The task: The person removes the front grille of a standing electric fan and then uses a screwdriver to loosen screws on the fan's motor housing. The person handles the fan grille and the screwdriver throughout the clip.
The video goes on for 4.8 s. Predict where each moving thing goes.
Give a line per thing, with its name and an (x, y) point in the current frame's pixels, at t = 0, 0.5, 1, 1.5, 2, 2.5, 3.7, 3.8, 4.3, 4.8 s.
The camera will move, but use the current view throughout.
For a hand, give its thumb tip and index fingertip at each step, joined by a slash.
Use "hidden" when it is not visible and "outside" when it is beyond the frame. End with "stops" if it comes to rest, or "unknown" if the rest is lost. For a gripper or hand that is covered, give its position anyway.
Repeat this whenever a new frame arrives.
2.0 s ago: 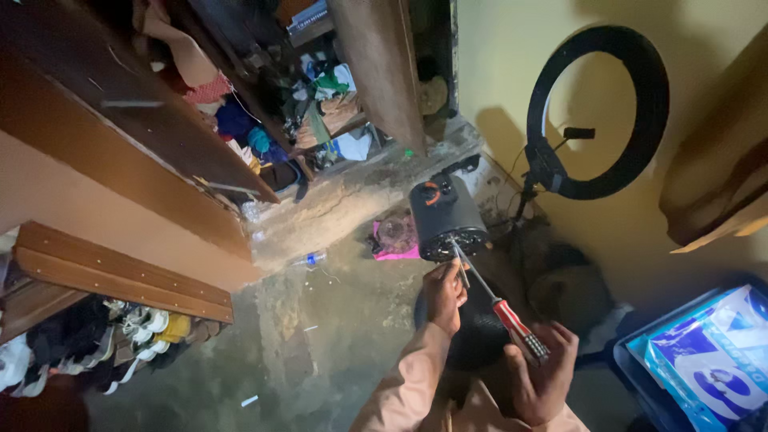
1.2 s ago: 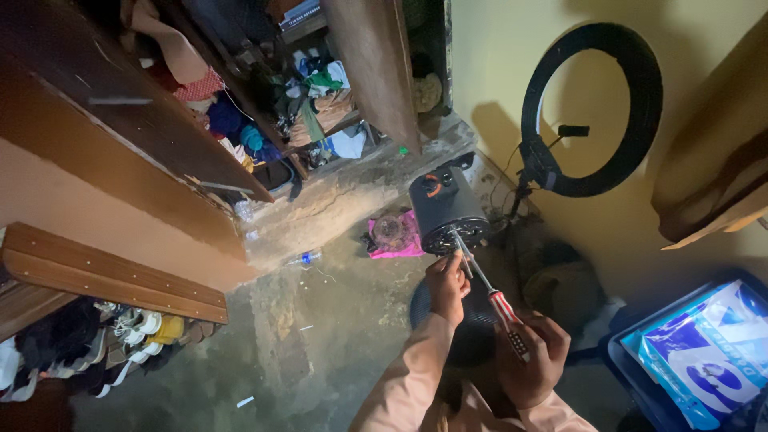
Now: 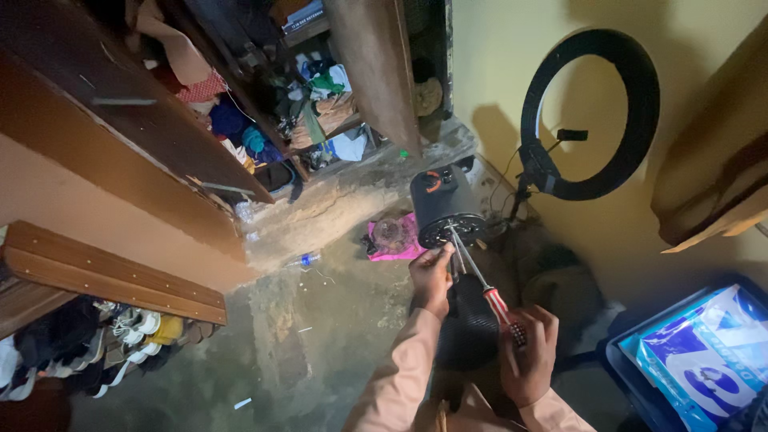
red-handled screwdriver: (491, 292) (474, 289) (478, 290) (489, 287) (478, 291) (478, 288) (489, 291) (483, 291) (484, 295) (498, 294)
left hand: (450, 245)/(453, 252) (459, 246)/(467, 253) (462, 244)/(470, 251) (463, 243)/(473, 246) (458, 243)/(470, 247) (462, 242)/(471, 246) (464, 241)/(468, 248) (460, 240)/(467, 246) (463, 242)/(471, 255) (467, 247)/(477, 258)
right hand: (504, 327)/(513, 314) (482, 328)/(498, 300) (491, 320)/(487, 300) (501, 308)/(500, 293) (501, 310)/(488, 301) (506, 309)/(486, 304) (498, 311)/(512, 298) (501, 312)/(495, 304) (493, 314)/(483, 322) (516, 314)/(511, 304)

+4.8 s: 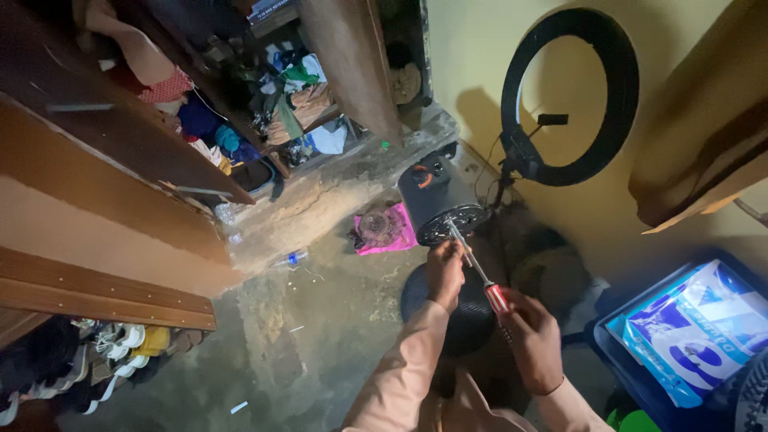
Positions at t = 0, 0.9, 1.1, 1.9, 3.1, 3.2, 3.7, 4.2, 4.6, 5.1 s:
red-handled screwdriver: (491, 287) (497, 291) (502, 287) (500, 282) (499, 275) (499, 274) (499, 267) (502, 268) (499, 270) (496, 272)
left hand: (459, 239)/(469, 250) (463, 243)/(474, 253) (464, 244)/(471, 256) (461, 241)/(469, 252) (461, 238)/(468, 248) (460, 237)/(468, 247) (458, 236)/(465, 245) (458, 235)/(455, 244) (441, 229)/(443, 232) (443, 219)/(446, 222)
right hand: (510, 306)/(505, 296) (513, 320)/(513, 298) (514, 326)/(523, 311) (517, 321)/(547, 314) (518, 314)/(548, 297) (517, 314)/(553, 295) (530, 301)/(559, 285) (522, 302)/(556, 291) (520, 300)/(541, 295) (511, 309)/(523, 297)

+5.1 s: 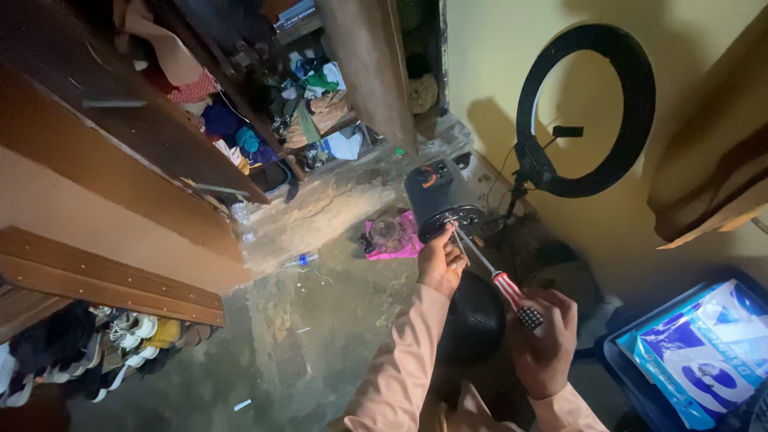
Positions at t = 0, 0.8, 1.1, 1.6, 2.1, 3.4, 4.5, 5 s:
left hand: (448, 225)/(451, 228) (444, 221)/(448, 222) (444, 221)/(450, 221) (443, 222)/(449, 222) (441, 218)/(447, 217) (444, 224)/(448, 225) (445, 231)/(439, 243) (443, 233)/(448, 233)
right hand: (513, 314)/(525, 302) (505, 314)/(524, 304) (507, 313)/(527, 301) (523, 304)/(539, 295) (501, 310)/(522, 296) (511, 314)/(522, 310) (537, 311)/(548, 305) (535, 312)/(545, 307)

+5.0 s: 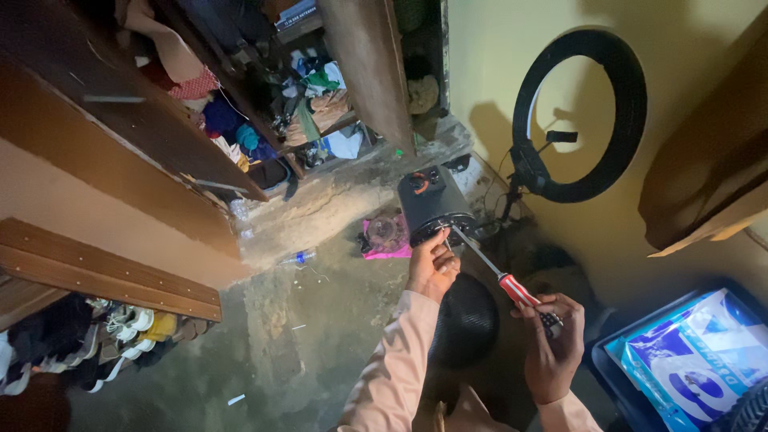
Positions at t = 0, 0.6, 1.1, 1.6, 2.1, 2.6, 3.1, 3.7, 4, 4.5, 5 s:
red-handled screwdriver: (504, 278) (495, 285) (503, 284) (494, 283) (491, 282) (497, 281) (495, 282) (497, 280) (502, 282) (498, 290) (512, 306)
right hand: (528, 311)/(538, 306) (517, 319)/(526, 316) (544, 308)/(543, 304) (503, 323)/(514, 317) (503, 326)/(525, 317) (515, 313)/(538, 309) (518, 319)/(539, 309) (514, 317)/(532, 309) (531, 310)/(544, 300) (516, 327)/(527, 320) (540, 345)/(548, 336)

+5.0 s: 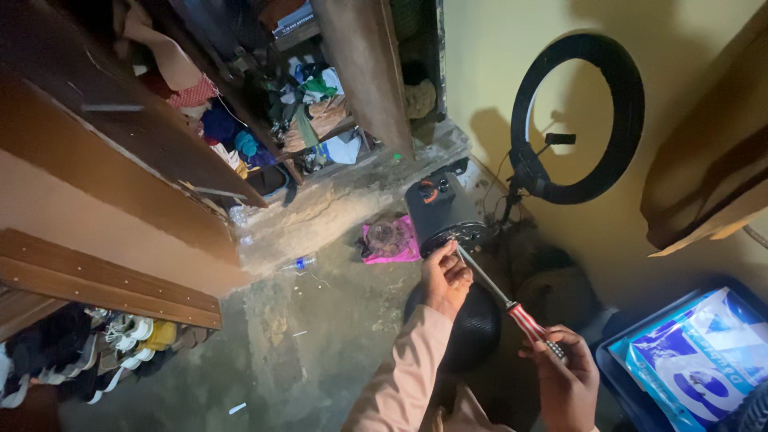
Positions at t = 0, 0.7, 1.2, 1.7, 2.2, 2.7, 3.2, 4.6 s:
red-handled screwdriver: (514, 308) (505, 317) (475, 331) (473, 337) (476, 337) (470, 336) (470, 336) (477, 329)
dark grey fan motor housing: (444, 214) (440, 229) (438, 230) (438, 229) (439, 227) (438, 228) (438, 229) (449, 223)
left hand: (450, 242)/(450, 250) (433, 275)/(437, 279) (430, 275)/(444, 270) (433, 275)/(447, 269) (436, 274)/(449, 276) (435, 271)/(446, 273) (433, 270)/(445, 273) (457, 271)/(470, 270)
right hand: (542, 347)/(550, 338) (539, 344)/(537, 334) (503, 356)/(481, 336) (499, 365)/(479, 341) (502, 364)/(480, 341) (495, 364)/(475, 341) (495, 363)/(475, 341) (496, 345)/(479, 342)

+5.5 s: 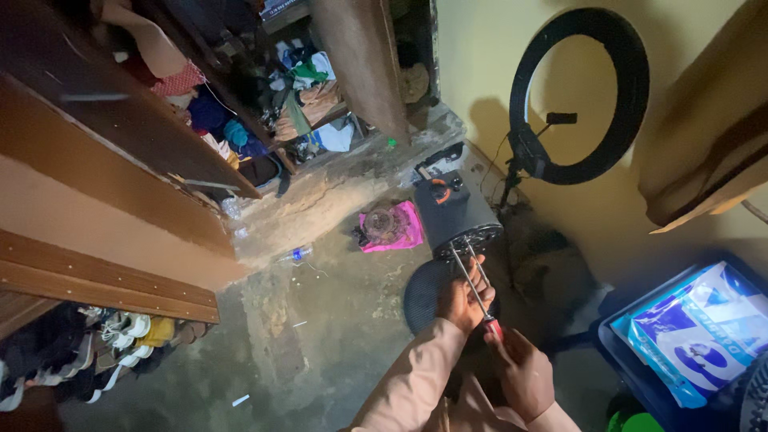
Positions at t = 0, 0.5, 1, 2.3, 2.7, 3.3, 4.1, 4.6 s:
red-handled screwdriver: (491, 322) (487, 303) (465, 298) (473, 319) (472, 319) (471, 314) (472, 311) (484, 321)
dark grey fan motor housing: (456, 214) (455, 204) (439, 199) (445, 211) (442, 214) (439, 211) (449, 205) (455, 212)
left hand: (469, 260)/(479, 259) (446, 264)/(460, 279) (446, 264)/(459, 273) (447, 267)/(456, 258) (444, 268)/(454, 261) (439, 262)/(449, 260) (448, 258)/(457, 254) (459, 267)/(469, 260)
right hand: (487, 340)/(477, 345) (492, 335)/(503, 314) (498, 327)/(477, 312) (494, 348)/(483, 330) (492, 349)/(481, 331) (473, 352)/(480, 321) (473, 345)/(471, 317) (488, 358)/(481, 321)

